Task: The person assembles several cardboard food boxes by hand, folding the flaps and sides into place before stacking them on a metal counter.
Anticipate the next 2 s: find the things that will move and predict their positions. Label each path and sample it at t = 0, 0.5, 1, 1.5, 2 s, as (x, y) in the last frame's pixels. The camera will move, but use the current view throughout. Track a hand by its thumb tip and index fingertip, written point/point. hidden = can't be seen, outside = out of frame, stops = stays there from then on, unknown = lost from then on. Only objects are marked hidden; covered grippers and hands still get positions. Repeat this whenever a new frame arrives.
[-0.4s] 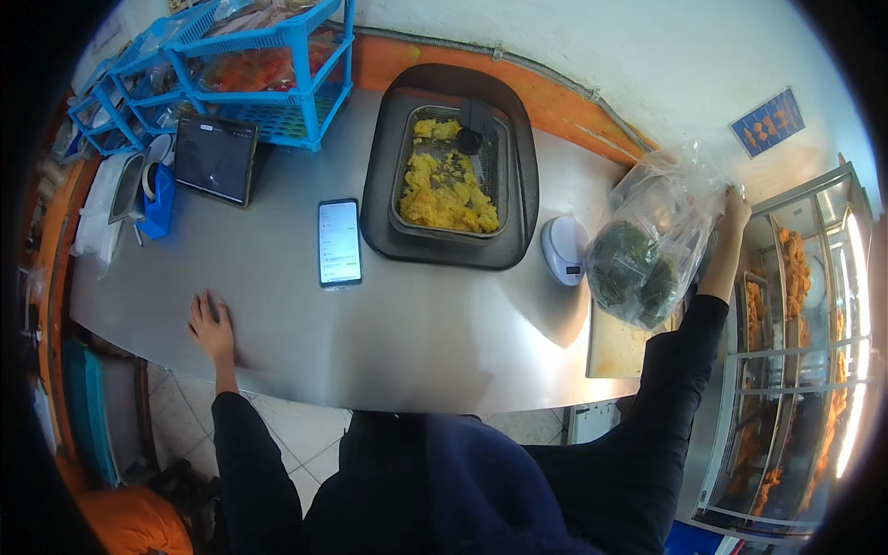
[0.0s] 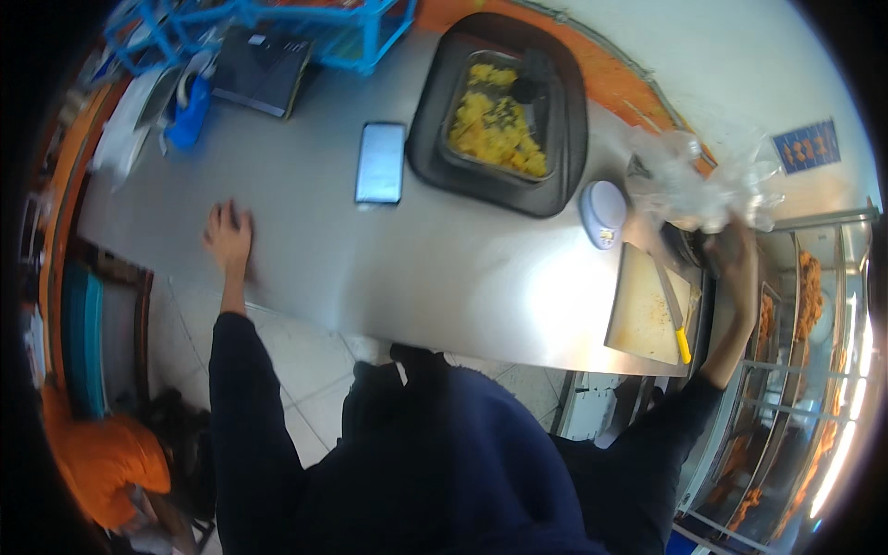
clear plastic bag of green vegetables: (687, 180) (626, 238) (626, 238) (643, 240) (599, 263)
left hand: (241, 212)/(227, 200) (330, 415)/(351, 389) (430, 449)/(424, 430) (590, 268)/(579, 240) (525, 438)/(528, 433)
right hand: (725, 235)/(735, 210) (385, 418)/(390, 397) (487, 423)/(488, 415) (512, 526)/(508, 524) (518, 454)/(519, 453)

